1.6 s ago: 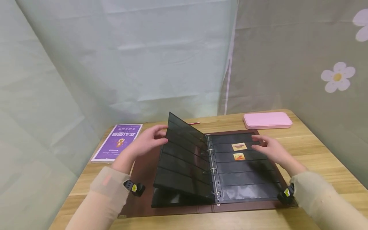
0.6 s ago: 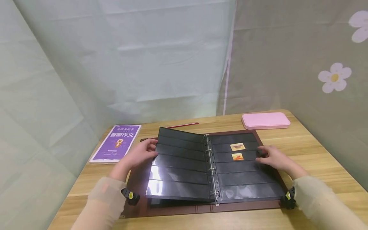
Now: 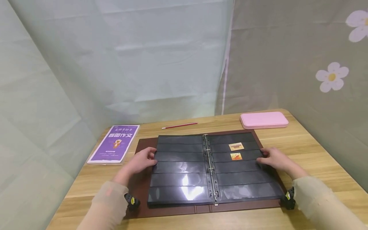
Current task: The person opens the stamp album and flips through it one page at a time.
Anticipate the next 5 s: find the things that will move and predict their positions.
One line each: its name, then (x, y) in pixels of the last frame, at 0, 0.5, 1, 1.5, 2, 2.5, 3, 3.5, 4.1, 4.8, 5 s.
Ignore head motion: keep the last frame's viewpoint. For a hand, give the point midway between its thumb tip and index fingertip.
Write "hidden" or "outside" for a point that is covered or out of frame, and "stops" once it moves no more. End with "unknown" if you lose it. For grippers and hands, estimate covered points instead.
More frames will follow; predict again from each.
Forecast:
black album page with two stamps: (243, 165) (243, 165) (243, 165) (243, 165) (244, 164) (244, 163) (243, 160) (241, 157) (237, 153) (230, 151) (228, 150)
left hand: (150, 156) (152, 160) (153, 161) (154, 162) (154, 161) (154, 162) (153, 161) (155, 156) (159, 154) (161, 151) (162, 151)
right hand: (253, 156) (253, 156) (253, 155) (253, 153) (254, 149) (252, 143) (249, 136) (244, 129) (236, 123) (226, 118) (221, 117)

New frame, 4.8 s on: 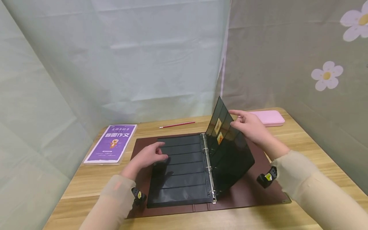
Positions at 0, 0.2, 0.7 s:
right hand: (223, 117) (219, 116) (216, 114)

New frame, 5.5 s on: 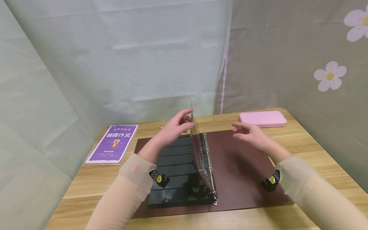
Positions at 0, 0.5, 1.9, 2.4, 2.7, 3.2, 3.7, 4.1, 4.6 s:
black album page with two stamps: (200, 152) (197, 154) (188, 158) (182, 160) (180, 162) (178, 166) (179, 166) stops
left hand: (187, 116) (180, 118) (169, 127) (160, 130) (153, 136) (150, 146) (149, 150) (150, 155) (152, 160)
right hand: (227, 131) (234, 135) (242, 153) (242, 156) stops

